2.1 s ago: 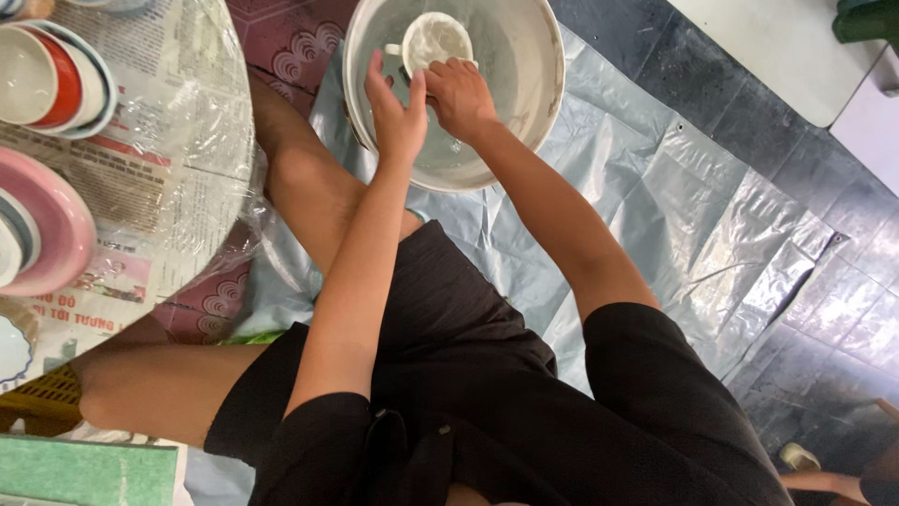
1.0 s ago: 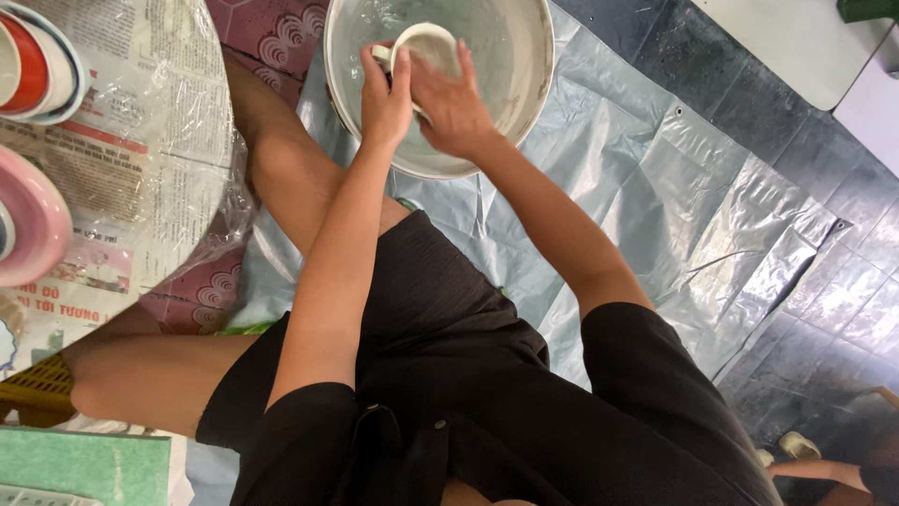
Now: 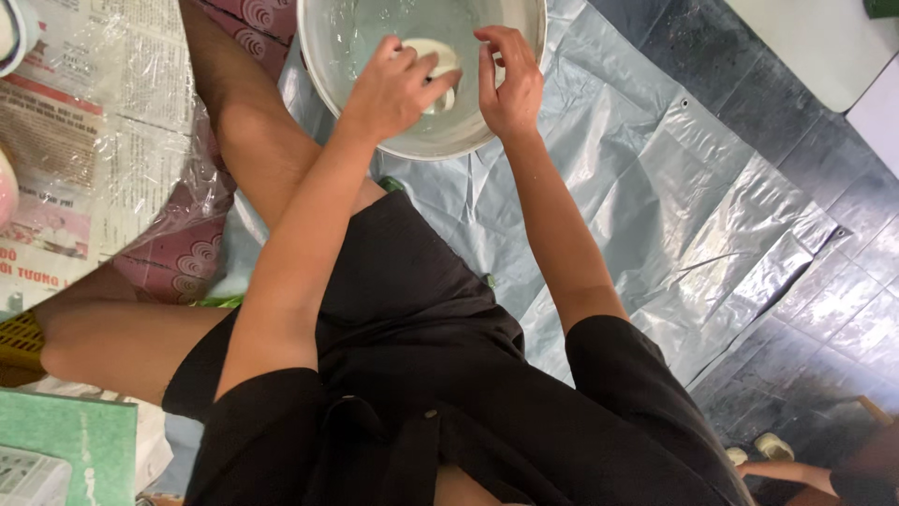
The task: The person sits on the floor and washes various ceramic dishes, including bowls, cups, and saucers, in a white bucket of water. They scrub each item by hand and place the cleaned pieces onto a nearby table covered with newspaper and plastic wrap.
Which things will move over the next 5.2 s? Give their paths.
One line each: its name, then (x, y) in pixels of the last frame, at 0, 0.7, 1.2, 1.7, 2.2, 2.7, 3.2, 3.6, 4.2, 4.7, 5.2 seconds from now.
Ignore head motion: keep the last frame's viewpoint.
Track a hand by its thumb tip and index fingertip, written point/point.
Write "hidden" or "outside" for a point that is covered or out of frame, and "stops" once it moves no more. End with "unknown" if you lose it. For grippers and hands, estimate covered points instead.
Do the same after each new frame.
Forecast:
cream ceramic mug with dark pattern: (430, 70) (440, 97) (402, 54) (83, 115) (14, 294) outside outside outside stops
small blue and white square dish: hidden hidden hidden (61, 58) (61, 58) (61, 58) (61, 58) (61, 58) (59, 77) (67, 52) (447, 16)
left hand: (427, 82)/(454, 68) (446, 91)/(462, 84) (394, 53)/(372, 7) (90, 111)/(68, 90) (32, 329)/(28, 292) (81, 298)/(68, 296) (91, 287)/(81, 286) (95, 284)/(85, 284) (99, 281)/(85, 283) (109, 272)/(93, 275) (155, 186)/(126, 181)
right hand: (485, 48)/(479, 35) (483, 41)/(478, 27) (479, 39)/(478, 23) (186, 183)/(128, 126) (74, 296)/(39, 311) (12, 298)/outside (25, 295)/outside (3, 295)/outside outside outside (370, 45)/(385, 28)

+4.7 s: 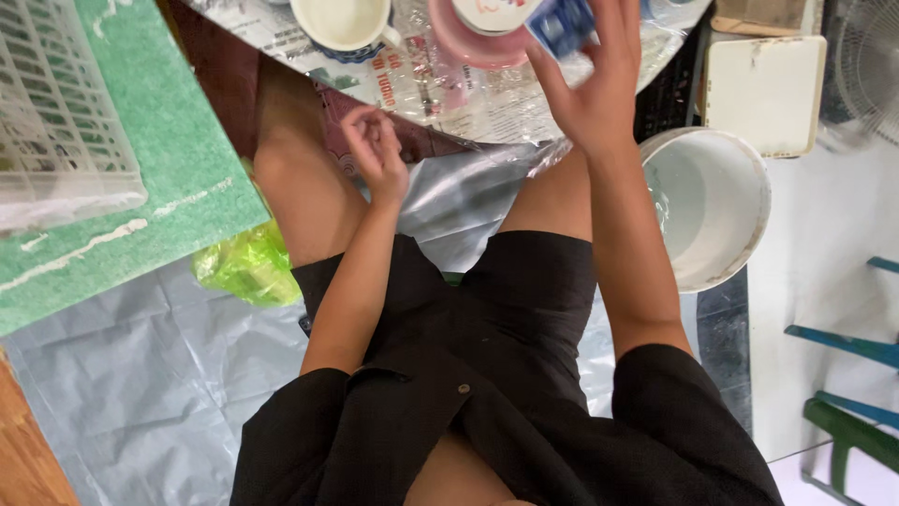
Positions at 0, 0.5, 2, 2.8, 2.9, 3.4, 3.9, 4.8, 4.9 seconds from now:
small blue and white square dish: (562, 24) (662, 221) (608, 180) (600, 180) (602, 181) (636, 175) (609, 180) (596, 181) (593, 175)
left hand: (388, 123)/(374, 110) (556, 157)/(556, 139) (675, 201)/(722, 185) (675, 202)/(723, 184) (677, 203)/(728, 186) (679, 203)/(725, 183) (673, 203)/(721, 185) (678, 213)/(713, 197) (678, 213)/(711, 197)
right hand: (542, 55)/outside (675, 215)/(685, 216) (635, 187)/(640, 187) (637, 190)/(641, 177) (638, 187)/(641, 174) (695, 169)/(669, 170) (636, 178)/(631, 173) (633, 177)/(621, 176) (629, 180)/(626, 172)

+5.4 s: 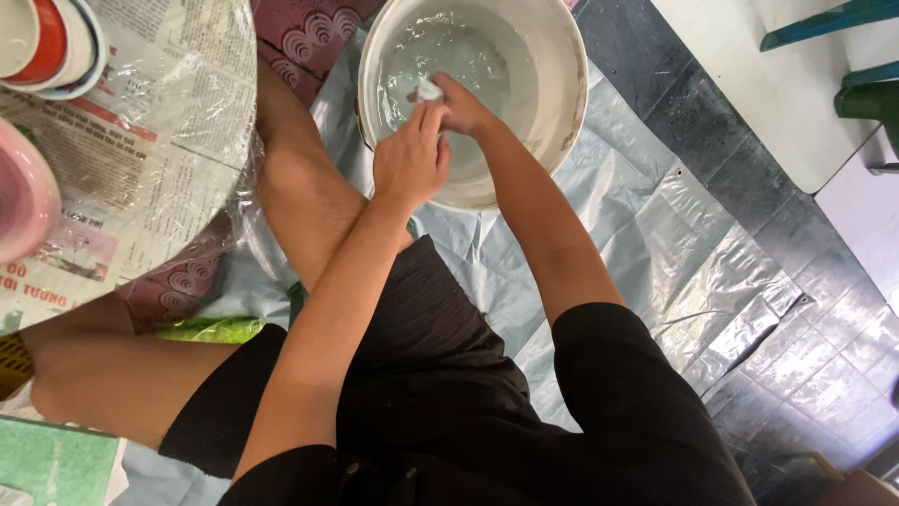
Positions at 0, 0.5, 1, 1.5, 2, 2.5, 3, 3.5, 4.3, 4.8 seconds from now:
small blue and white square dish: (427, 91) (434, 94) (437, 89) (439, 92) (433, 47) (435, 47) (455, 91) (481, 48) (443, 90) (442, 88)
left hand: (444, 138)/(442, 110) (444, 137)/(447, 113) (441, 139)/(446, 116) (440, 139)/(446, 118) (439, 141)/(445, 119) (441, 141)/(447, 121) (445, 140)/(450, 121) (449, 144)/(455, 131) stops
right hand: (423, 106)/(421, 85) (430, 117)/(428, 96) (428, 93)/(435, 99) (436, 94)/(444, 93) (437, 73)/(438, 62) (429, 64)/(443, 55) (444, 93)/(452, 56) (476, 41)/(485, 29) (439, 92)/(437, 76) (444, 90)/(444, 85)

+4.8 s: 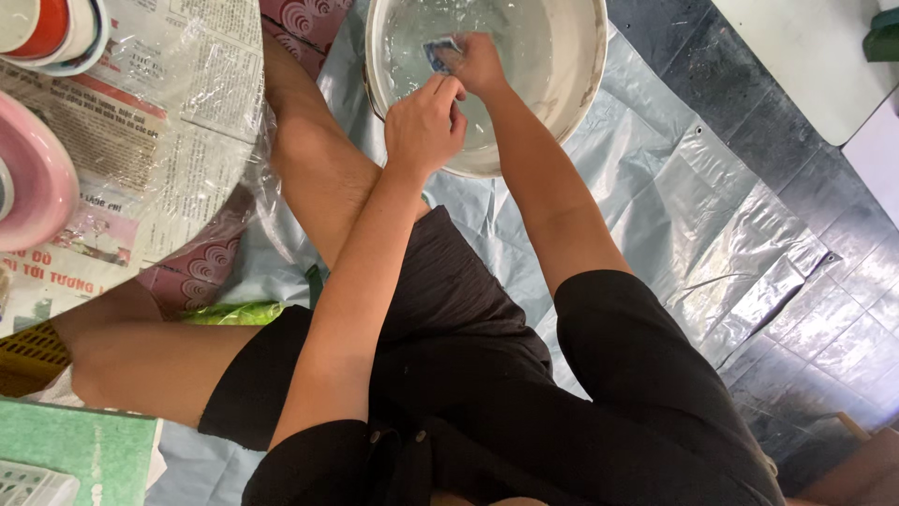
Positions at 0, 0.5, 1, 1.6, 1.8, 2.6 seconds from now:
small blue and white square dish: (442, 53) (439, 61) (444, 53) (447, 55) (444, 61) (451, 35)
right hand: (445, 55)/(445, 50) (442, 58)/(455, 57) (449, 53)/(457, 56) (452, 50)/(450, 46) (446, 58)/(456, 54) (448, 37)/(453, 53)

